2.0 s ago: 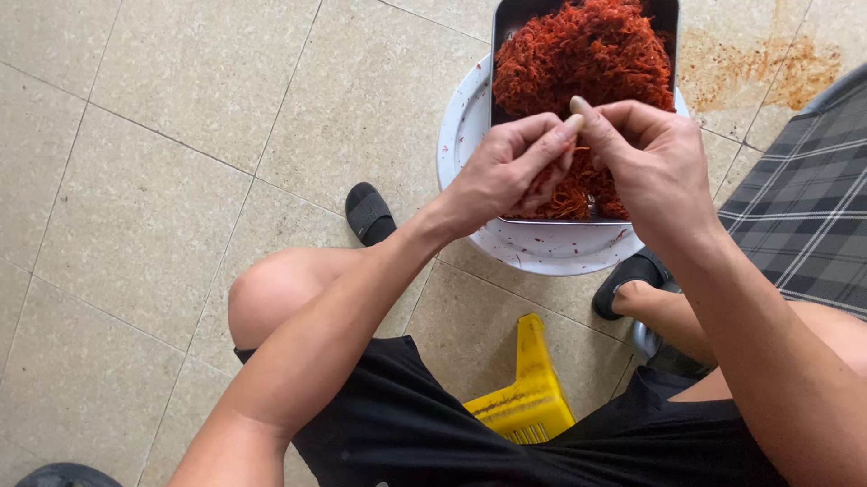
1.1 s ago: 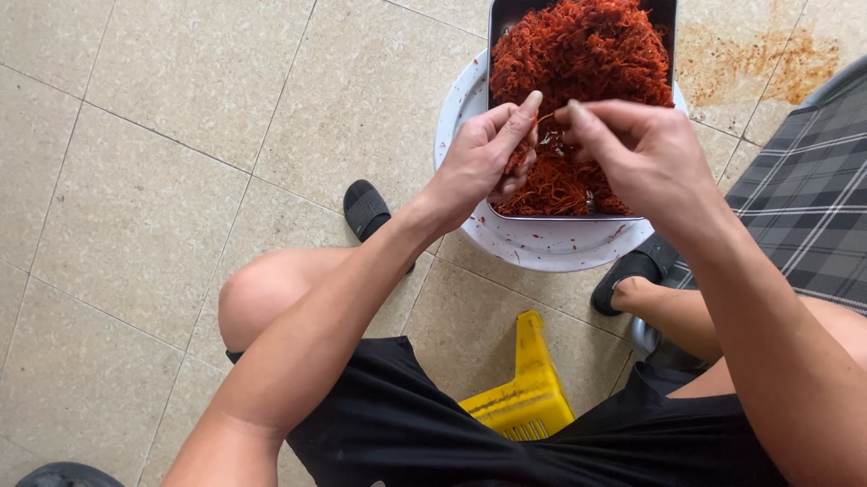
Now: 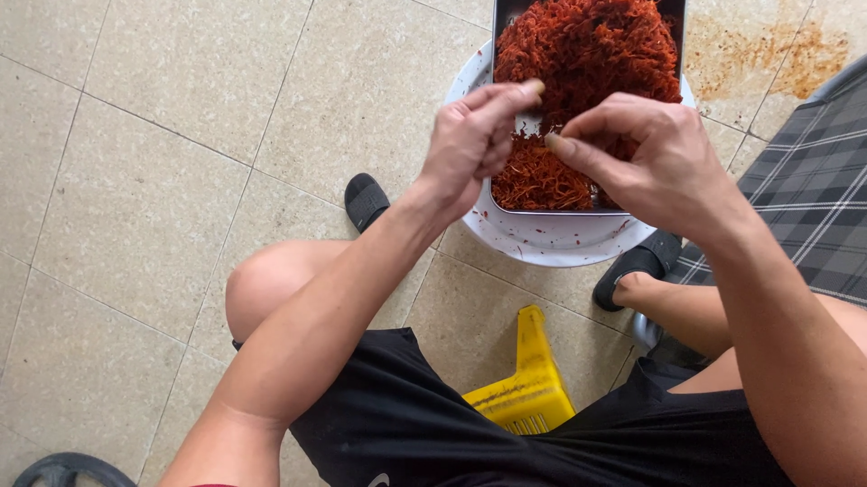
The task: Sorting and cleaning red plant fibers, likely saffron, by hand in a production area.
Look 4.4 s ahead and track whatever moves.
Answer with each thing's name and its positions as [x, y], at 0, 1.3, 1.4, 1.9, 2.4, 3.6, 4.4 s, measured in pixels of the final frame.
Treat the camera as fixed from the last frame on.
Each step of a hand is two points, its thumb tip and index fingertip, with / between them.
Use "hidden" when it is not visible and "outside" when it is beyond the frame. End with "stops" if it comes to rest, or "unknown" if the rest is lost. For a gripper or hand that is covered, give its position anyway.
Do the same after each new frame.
handful of red plant fibers: hidden [507, 136] [500, 128] [485, 109] [504, 130] [492, 121] [478, 111]
left hand: [525, 93]/[532, 98] [550, 130]/[553, 120] [543, 121]/[548, 112] [524, 95]/[529, 89] [550, 123]/[559, 112] [531, 112]/[544, 116] [520, 88]/[541, 79]
right hand: [558, 151]/[566, 141] [575, 127]/[574, 112] [580, 121]/[580, 109] [564, 151]/[576, 137] [574, 110]/[579, 108] [575, 127]/[576, 112] [573, 115]/[556, 132]

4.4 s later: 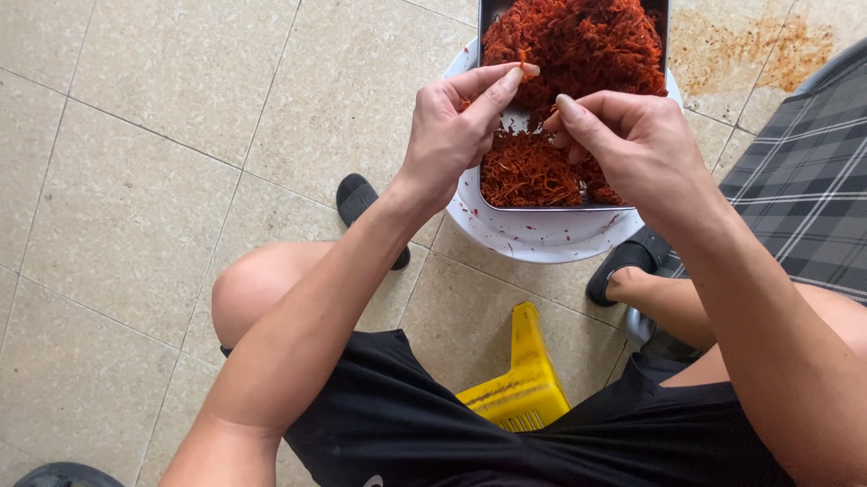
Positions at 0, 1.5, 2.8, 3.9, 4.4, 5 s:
handful of red plant fibers: [467, 106] [503, 133] [502, 131] hidden [507, 131] [531, 114]
left hand: [510, 82]/[531, 72] [540, 122]/[545, 116] [529, 123]/[536, 114] [523, 126]/[514, 131] [515, 59]/[548, 111] [535, 44]/[568, 92]
right hand: [564, 109]/[547, 126] [560, 121]/[563, 115] [563, 125]/[564, 118] [574, 119]/[577, 94] unknown

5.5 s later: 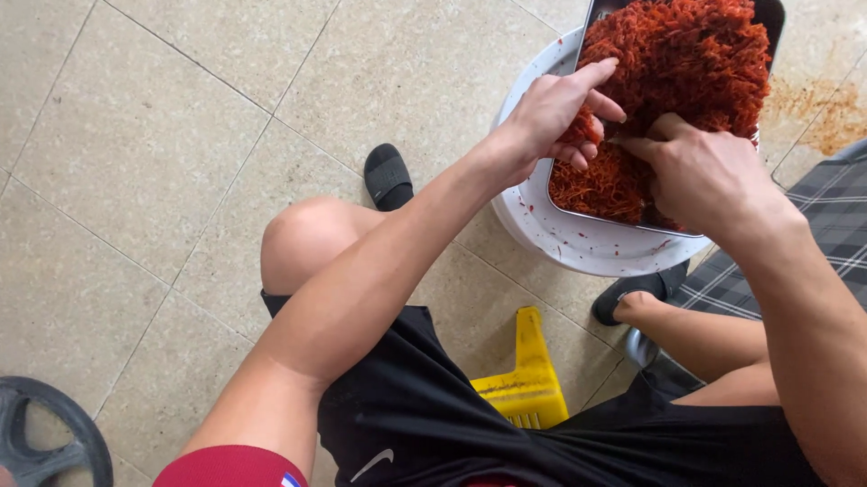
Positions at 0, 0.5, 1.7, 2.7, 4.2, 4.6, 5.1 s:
handful of red plant fibers: [578, 127] [589, 131] [597, 126] [611, 144] [577, 117] [576, 122] [580, 130]
left hand: [610, 62]/[617, 116] [625, 73]/[623, 122] [622, 78]/[631, 116] [648, 93]/[653, 123] [613, 69]/[613, 105] [631, 76]/[609, 115] [630, 126]/[626, 140]
right hand: [663, 181]/[623, 143] [673, 166]/[668, 134] [656, 175]/[640, 157] [636, 144]/[638, 113] [635, 161]/[632, 138] [615, 163]/[628, 154] [655, 130]/[648, 136]

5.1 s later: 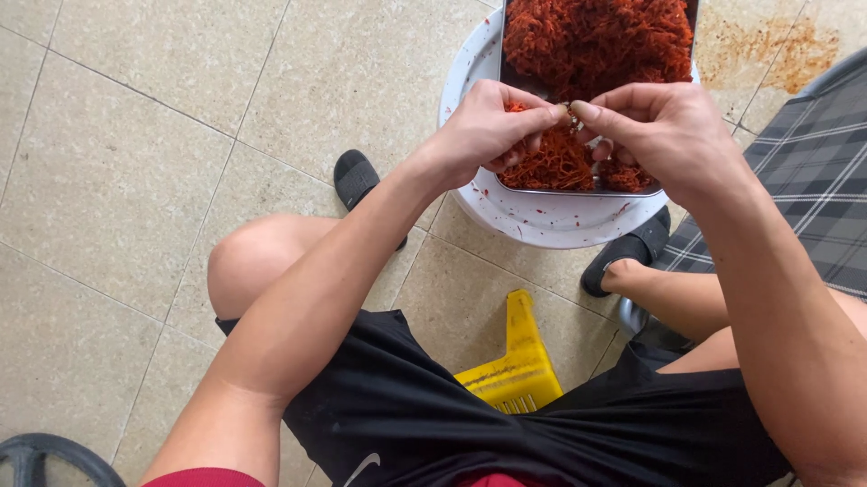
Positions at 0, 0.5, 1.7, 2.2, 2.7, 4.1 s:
handful of red plant fibers: [515, 122] [522, 118] [516, 105] [508, 126] [482, 79] [506, 80]
left hand: [560, 111]/[562, 125] [570, 119]/[575, 120] [552, 112]/[553, 106] [535, 137]/[526, 135] [536, 78]/[536, 99] [556, 82]/[554, 101]
right hand: [584, 112]/[583, 117] [583, 108]/[579, 117] [582, 106]/[574, 117] [579, 114]/[575, 105] [602, 123]/[598, 111] [588, 119]/[592, 113]

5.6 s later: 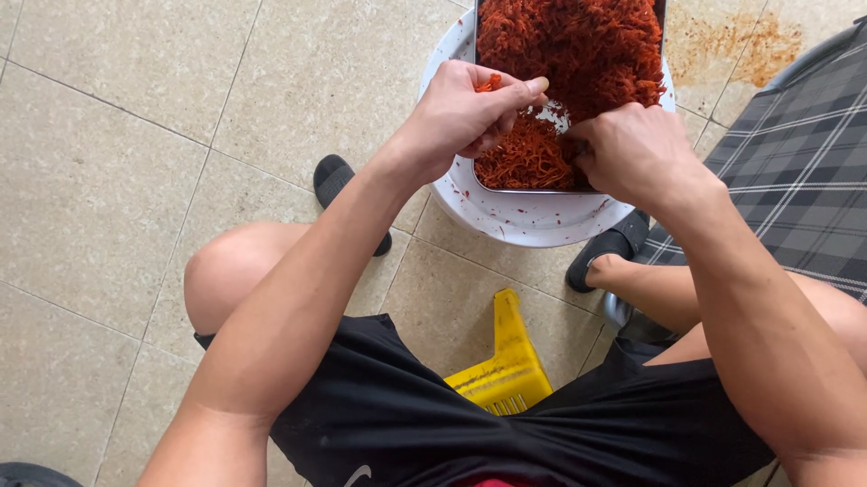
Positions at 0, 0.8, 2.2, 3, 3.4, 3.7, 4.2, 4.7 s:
handful of red plant fibers: [489, 85] [488, 86] [487, 87] [497, 123] [496, 146] [490, 137] [485, 112] [483, 113]
left hand: [539, 85]/[536, 109] [537, 85]/[535, 108] [536, 85]/[535, 107] [518, 49]/[556, 105] [521, 74]/[525, 129] [522, 79]/[523, 136] [532, 97]/[535, 124] [529, 114]/[535, 123]
right hand: [583, 156]/[571, 135] [619, 163]/[624, 138] [550, 113]/[557, 112] [609, 120]/[623, 111] [521, 117]/[523, 107] [555, 95]/[544, 106] [558, 93]/[549, 113] [557, 96]/[547, 112]

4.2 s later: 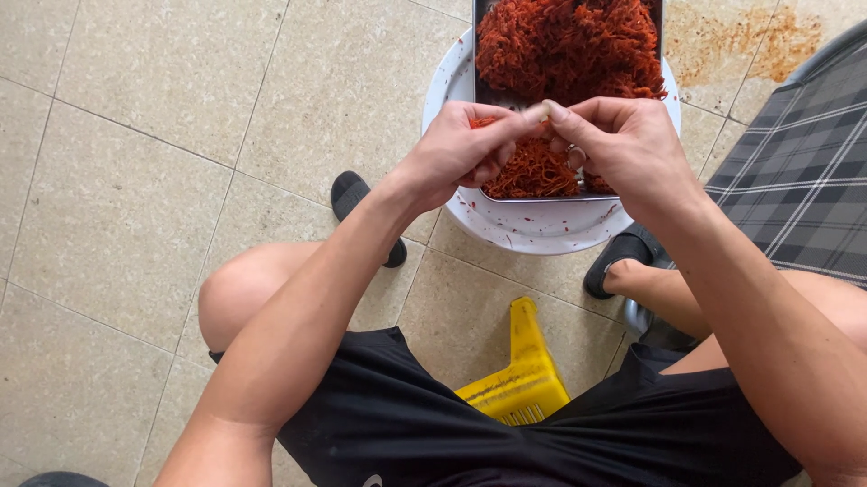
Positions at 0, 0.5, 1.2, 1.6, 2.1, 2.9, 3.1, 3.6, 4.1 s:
handful of red plant fibers: [485, 131] [483, 132] [493, 159] [495, 166] [484, 126] [490, 130] [492, 133] [492, 160] [482, 120]
left hand: [529, 115]/[535, 140] [527, 132]/[535, 139] [520, 95]/[520, 150] [524, 93]/[529, 158] [527, 121]/[531, 138] [528, 132]/[544, 138] [535, 132]/[536, 151] [519, 96]/[526, 143] [529, 118]/[538, 118]
right hand: [555, 110]/[548, 129] [554, 113]/[547, 128] [532, 131]/[528, 118] [531, 135]/[525, 119] [547, 117]/[545, 111] [572, 104]/[571, 109] [549, 118]/[553, 121] [524, 143]/[530, 129] [552, 119]/[552, 114]

